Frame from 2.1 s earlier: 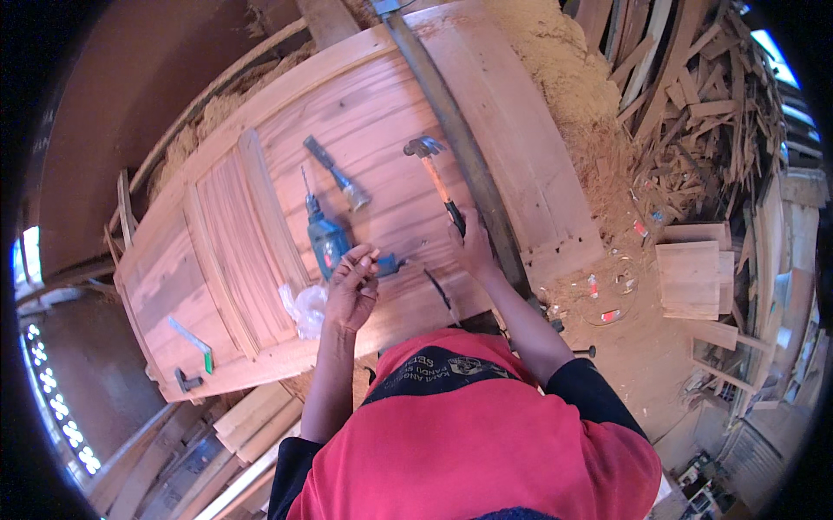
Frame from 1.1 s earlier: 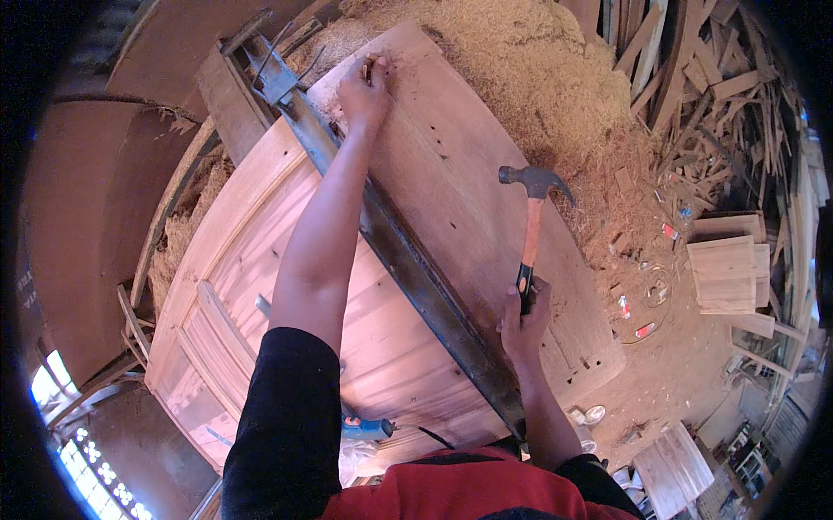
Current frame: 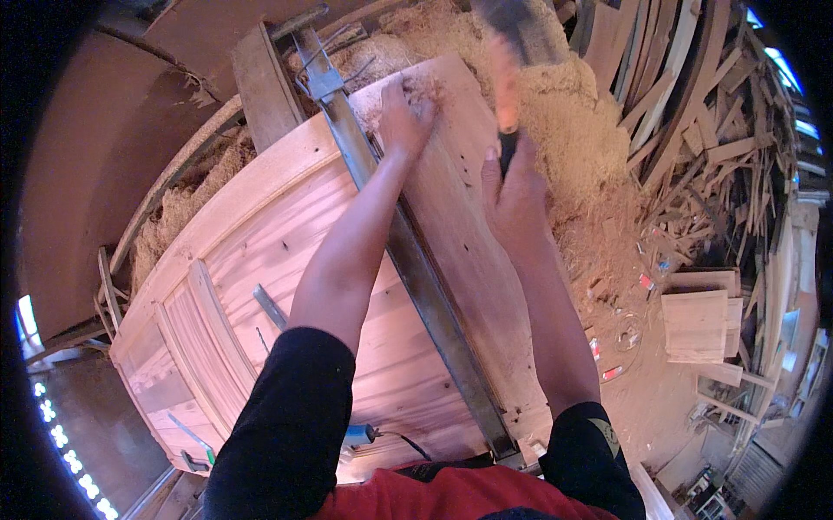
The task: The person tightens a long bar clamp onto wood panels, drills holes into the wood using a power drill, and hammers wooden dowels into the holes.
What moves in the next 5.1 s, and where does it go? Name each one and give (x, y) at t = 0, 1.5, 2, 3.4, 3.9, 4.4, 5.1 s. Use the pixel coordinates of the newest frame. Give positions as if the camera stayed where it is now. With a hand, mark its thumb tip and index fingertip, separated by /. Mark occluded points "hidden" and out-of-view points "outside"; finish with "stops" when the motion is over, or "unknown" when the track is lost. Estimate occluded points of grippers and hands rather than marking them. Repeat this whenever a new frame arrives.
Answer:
claw hammer with orange and black handle: (506, 91) (464, 106) (550, 140) (505, 202) (432, 121) (428, 112) (437, 83)
small wooden dowel: (429, 94) (404, 91) stops
small wooden dowel: hidden hidden (324, 120) (375, 106) (370, 113) (359, 109) (327, 124)
left hand: (430, 98)/(408, 82) (390, 149)/(384, 129) (363, 113)/(355, 108) (387, 108)/(380, 102) (391, 112)/(384, 103) (391, 109)/(395, 106) (329, 170)/(312, 150)
right hand: (490, 161)/(503, 141) (487, 132)/(508, 122) (514, 220)/(515, 219) (484, 259)/(487, 263) (446, 190)/(448, 181) (439, 177)/(450, 168) (456, 167)/(469, 159)

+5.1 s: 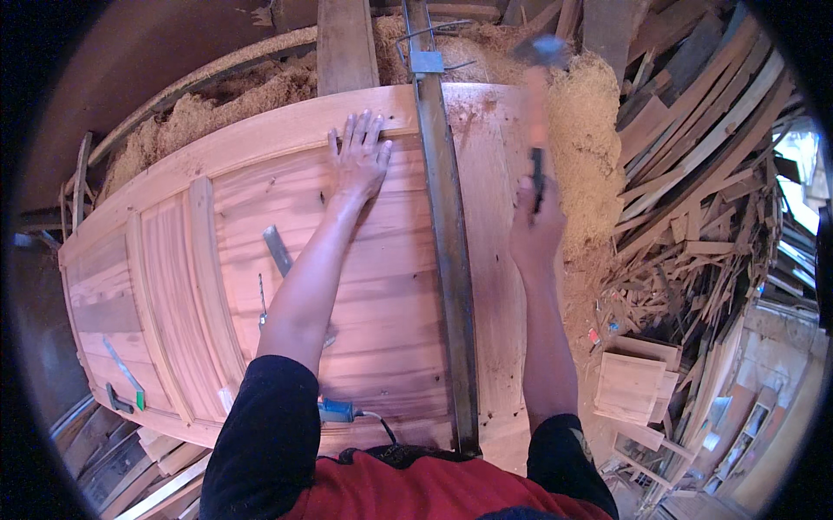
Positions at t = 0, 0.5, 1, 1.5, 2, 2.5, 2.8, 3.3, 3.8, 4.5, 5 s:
claw hammer with orange and black handle: (538, 117) (705, 189) (503, 142) (500, 140) (529, 102) (525, 139) (569, 134) (541, 210) (510, 332) (512, 324) (508, 320)
left hand: (387, 142)/(377, 116) (386, 143)/(378, 114) (386, 143)/(378, 113) (383, 141)/(377, 112) (384, 144)/(378, 114) (383, 144)/(377, 115) (382, 142)/(377, 113) (384, 139)/(377, 111) (236, 323)/(234, 312) (272, 409)/(277, 401) (273, 402)/(271, 396)
right hand: (525, 191)/(531, 188) (570, 206)/(567, 185) (496, 188)/(511, 188) (501, 187)/(517, 188) (510, 182)/(517, 180) (512, 181)/(519, 182) (519, 181)/(526, 177) (521, 281)/(520, 279) (497, 370)/(491, 379) (495, 354)/(492, 363) (490, 351)/(489, 361)

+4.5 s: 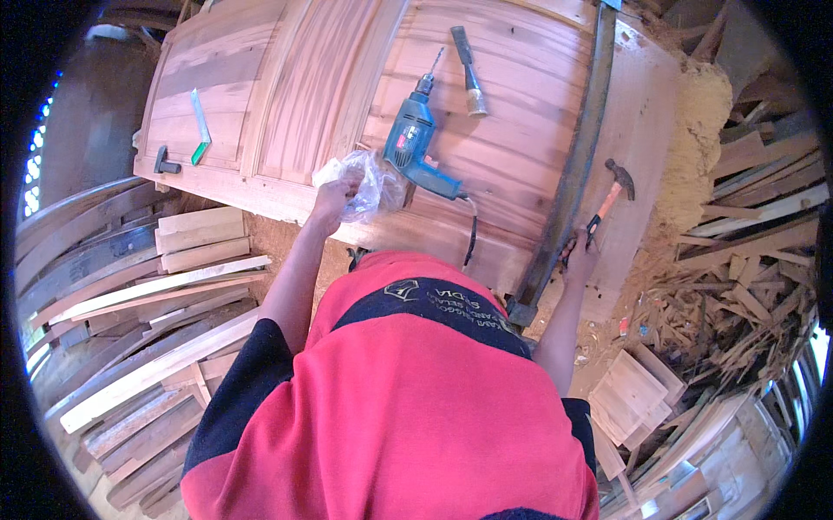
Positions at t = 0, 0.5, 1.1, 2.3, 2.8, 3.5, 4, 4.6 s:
claw hammer with orange and black handle: (607, 205) (604, 201) (599, 198) (627, 172) (610, 167) (606, 151) (635, 168) (631, 161)
clear plastic bag of dowels: (361, 183) (365, 177) (365, 178) (347, 173) (347, 173) (347, 173) (347, 173) hidden
small wooden dowel: hidden hidden hidden (561, 186) (543, 193) (571, 178) (621, 44) (622, 41)
left hand: (355, 182)/(362, 180) (358, 179)/(359, 173) (347, 187)/(347, 184) (534, 193)/(534, 187) (511, 193)/(518, 189) (556, 187)/(560, 173) (616, 47)/(610, 43) (621, 42)/(622, 35)
right hand: (583, 226)/(576, 235) (579, 223)/(573, 234) (571, 220)/(565, 235) (566, 188)/(577, 190) (558, 187)/(565, 194) (565, 182)/(579, 184) (600, 181)/(602, 190) (602, 178)/(602, 186)

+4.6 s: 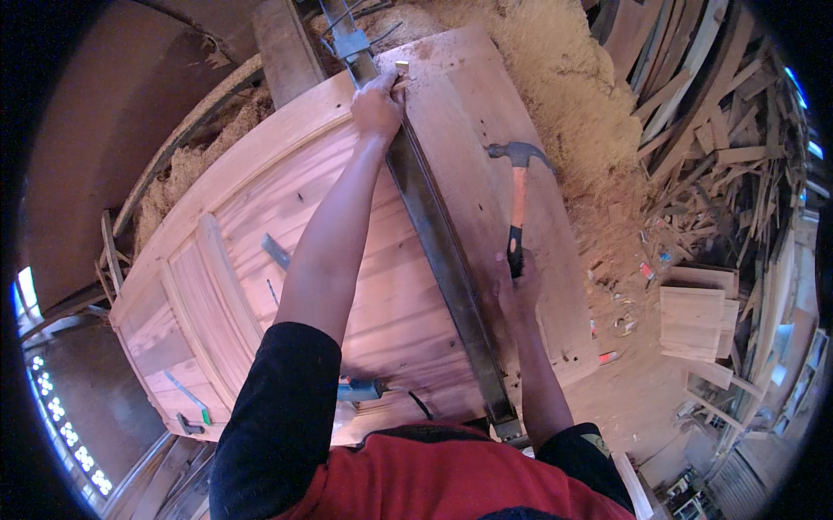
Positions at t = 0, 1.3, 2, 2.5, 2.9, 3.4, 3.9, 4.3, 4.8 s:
claw hammer with orange and black handle: (518, 201) (492, 37) (464, 104) (525, 139) (497, 115) (487, 79) (556, 51) (503, 142) (456, 212)
left hand: (403, 78)/(398, 68) (362, 81)/(366, 73) (378, 67)/(365, 55) (447, 57)/(440, 56) (450, 62)/(443, 56) (426, 121)/(417, 101) (426, 117)/(418, 102) (412, 107)/(411, 96) (331, 96)/(315, 83)
right hand: (499, 255)/(507, 256) (465, 130)/(479, 115) (473, 167)/(482, 167) (506, 188)/(504, 198) (497, 164)/(499, 170) (496, 124)/(511, 127) (515, 120)/(525, 113) (505, 201)/(506, 207) (488, 252)/(488, 253)

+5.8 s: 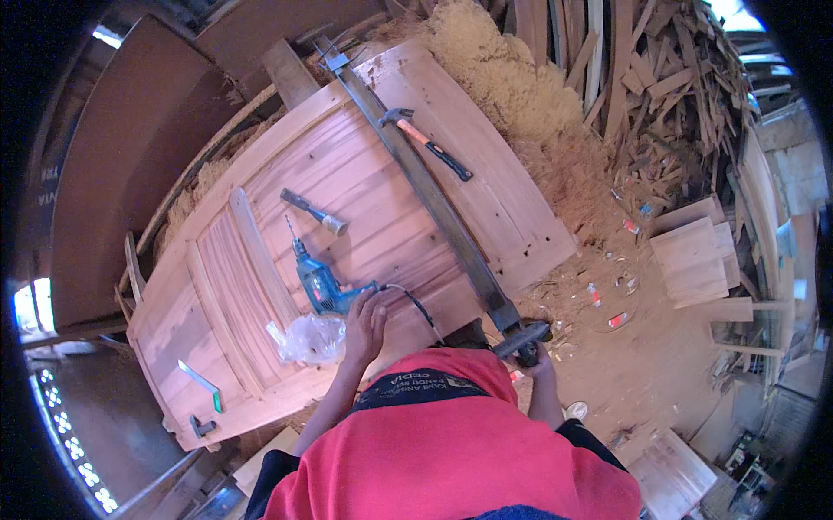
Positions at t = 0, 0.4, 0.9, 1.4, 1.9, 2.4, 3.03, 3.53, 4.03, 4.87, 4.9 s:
claw hammer with orange and black handle: (423, 140) (423, 140) (423, 140) (423, 140) (423, 140) (423, 140) (423, 140) (423, 140) (414, 134) (358, 179) (356, 186)
long metal bar clamp: (433, 198) (441, 194) (447, 199) (426, 223) (416, 230) (427, 227) (427, 222) (422, 219) (445, 232) (426, 189) (426, 188)
left hand: (383, 310)/(378, 294) (370, 357)/(363, 341) (368, 389)/(364, 375) (459, 313)/(460, 299) (495, 263)/(497, 244) (492, 264)/(497, 243) (492, 264)/(497, 244) (495, 253)/(496, 233) (464, 163)/(451, 153) (396, 216)/(391, 215) (394, 224)/(389, 223)
right hand: (533, 337)/(516, 338) (519, 336)/(510, 337) (509, 327)/(502, 329) (497, 330)/(492, 333) (550, 314)/(546, 326) (532, 395)/(522, 394) (542, 356)/(536, 344) (540, 342)/(525, 340) (555, 336)/(545, 336) (518, 365)/(540, 353) (520, 362)/(540, 350)

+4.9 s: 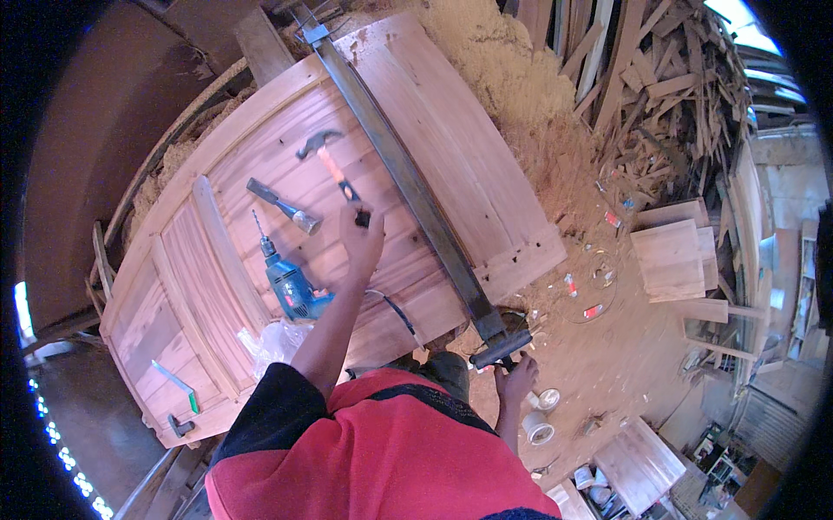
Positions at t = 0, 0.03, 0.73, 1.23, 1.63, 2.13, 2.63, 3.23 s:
claw hammer with orange and black handle: (333, 170) (331, 178) (341, 204) (341, 204) (341, 204) (341, 204) (341, 204) hidden
long metal bar clamp: (410, 186) (411, 184) (398, 202) (337, 224) (312, 379) (392, 475) (386, 510) outside
left hand: (375, 213)/(369, 212) (373, 223)/(367, 221) (376, 138)/(391, 148) (327, 218)/(351, 214) (318, 421)/(337, 406) (369, 491)/(377, 478) (382, 499)/(382, 491) (351, 509)/(344, 502)
right hand: (498, 366)/(520, 355) (500, 362)/(521, 351) (476, 395)/(489, 390) (503, 383)/(510, 379) (548, 350)/(544, 351) (563, 341)/(555, 331) (393, 508)/(356, 512) outside

